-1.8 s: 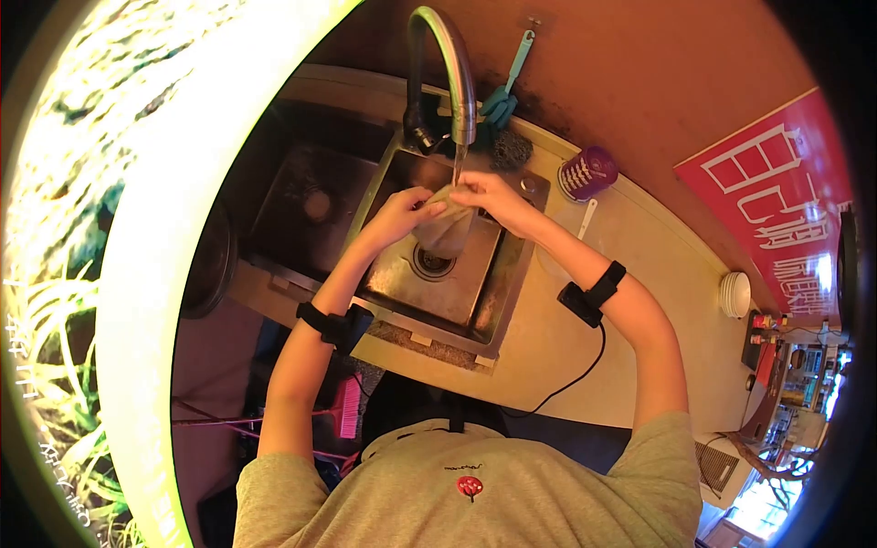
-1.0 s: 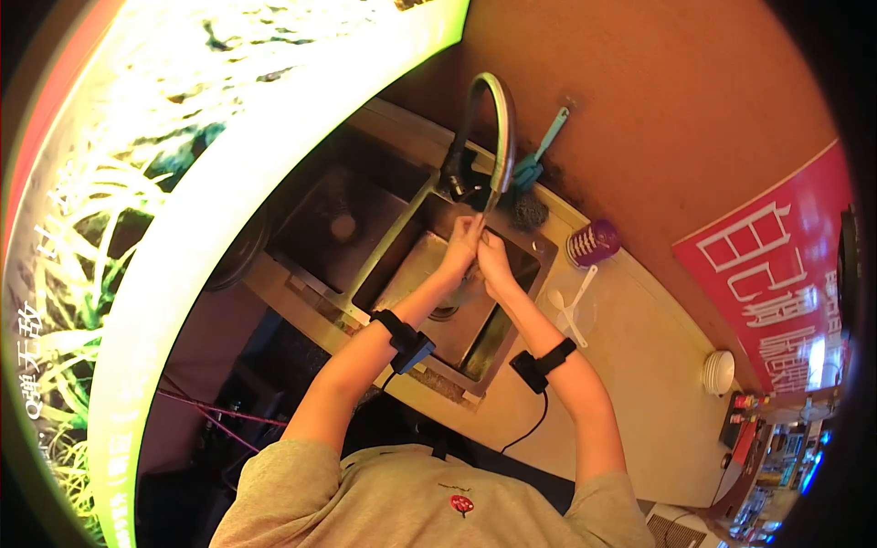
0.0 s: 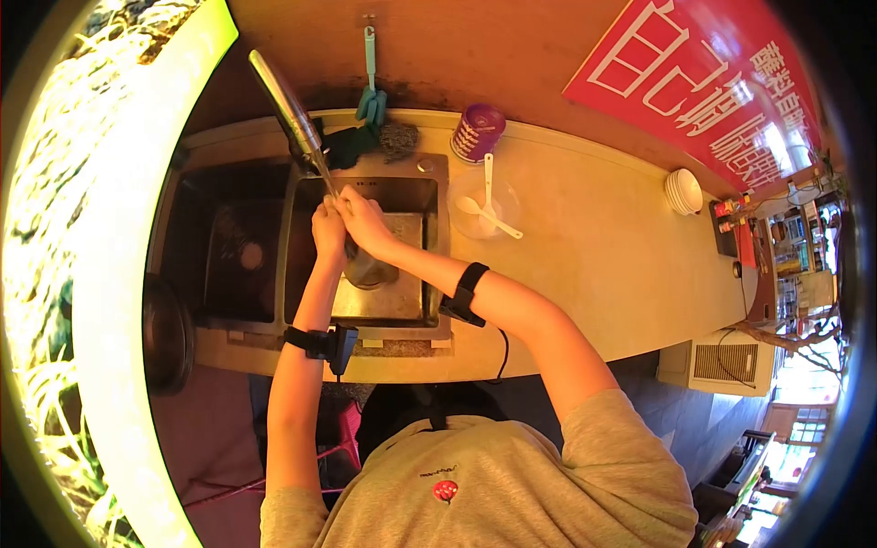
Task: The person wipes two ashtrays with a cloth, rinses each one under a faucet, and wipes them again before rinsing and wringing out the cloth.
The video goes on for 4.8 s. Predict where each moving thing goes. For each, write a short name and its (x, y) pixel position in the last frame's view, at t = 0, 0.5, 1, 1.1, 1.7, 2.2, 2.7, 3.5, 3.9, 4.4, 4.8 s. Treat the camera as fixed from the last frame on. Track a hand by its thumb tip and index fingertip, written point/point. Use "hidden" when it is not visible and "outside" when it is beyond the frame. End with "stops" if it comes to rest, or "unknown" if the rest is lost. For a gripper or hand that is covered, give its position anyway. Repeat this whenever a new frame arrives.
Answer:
gray-green cloth: (362, 258) (357, 249) (351, 245) (354, 247) (343, 243) (340, 229) (343, 231) (357, 225) (361, 235) (368, 240) (373, 253)
left hand: (327, 196)/(341, 202) (335, 191)/(343, 199) (337, 203)/(349, 206) (337, 202)/(350, 207) (307, 204)/(320, 217) (305, 199)/(338, 194) (314, 216)/(326, 228) (361, 223)/(372, 222) (350, 215)/(357, 219) (362, 218)/(358, 221) (358, 247)/(364, 230)
right hand: (336, 201)/(344, 203) (348, 206)/(353, 204) (335, 207)/(338, 196) (338, 208)/(343, 205) (354, 230)/(362, 223) (323, 207)/(331, 201) (338, 198)/(339, 194) (354, 199)/(357, 207) (360, 209)/(361, 219) (376, 211)/(376, 221) (397, 230)/(395, 236)

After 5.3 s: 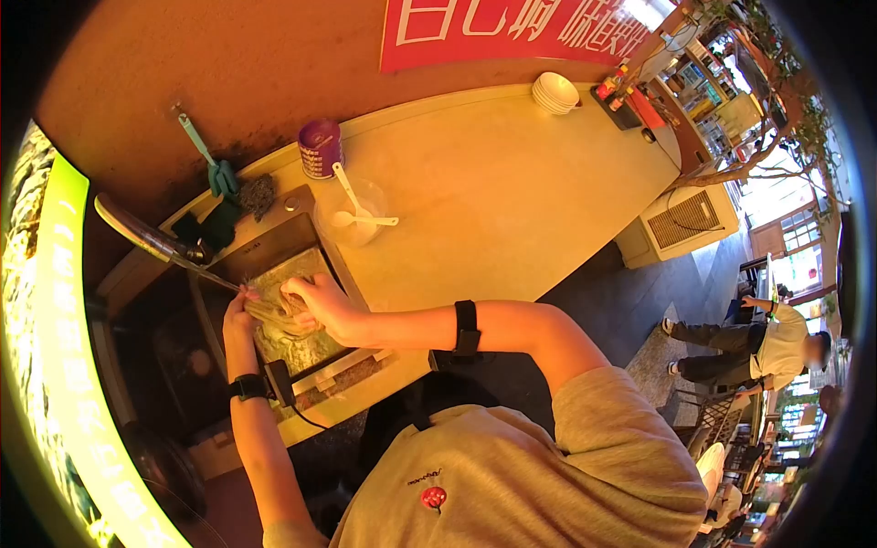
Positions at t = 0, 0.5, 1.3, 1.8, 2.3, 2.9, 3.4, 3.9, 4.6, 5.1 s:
gray-green cloth: (275, 316) (267, 313) (251, 319) (248, 317) (236, 312) (242, 316) (257, 301) (256, 295) (273, 313) (266, 301)
left hand: (252, 295)/(258, 290) (220, 287)/(232, 290) (225, 317)/(232, 311) (198, 335)/(197, 341) (210, 340)/(203, 337) (202, 279)/(204, 259) (227, 276)/(207, 246) (245, 278)/(242, 272) (270, 286)/(268, 279) (254, 276)/(255, 287)
right hand: (287, 285)/(292, 298) (269, 307)/(275, 281) (235, 287)/(246, 291) (252, 281)/(244, 251) (252, 275)/(246, 267) (239, 300)/(233, 290) (253, 286)/(248, 272) (255, 250)/(258, 256) (260, 333)/(258, 323) (262, 318)/(269, 312)

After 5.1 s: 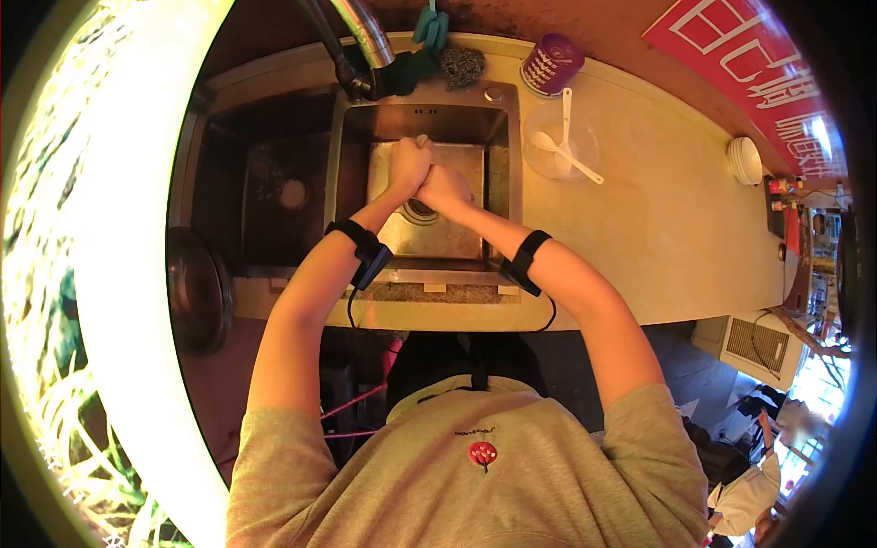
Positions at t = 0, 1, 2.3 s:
gray-green cloth: (426, 174) (424, 139) (626, 287)
left hand: (429, 143)/(420, 153) (389, 155)/(414, 155) (401, 186)/(407, 180)
right hand: (413, 189)/(421, 187) (398, 151)/(404, 147) (613, 310)/(613, 292)

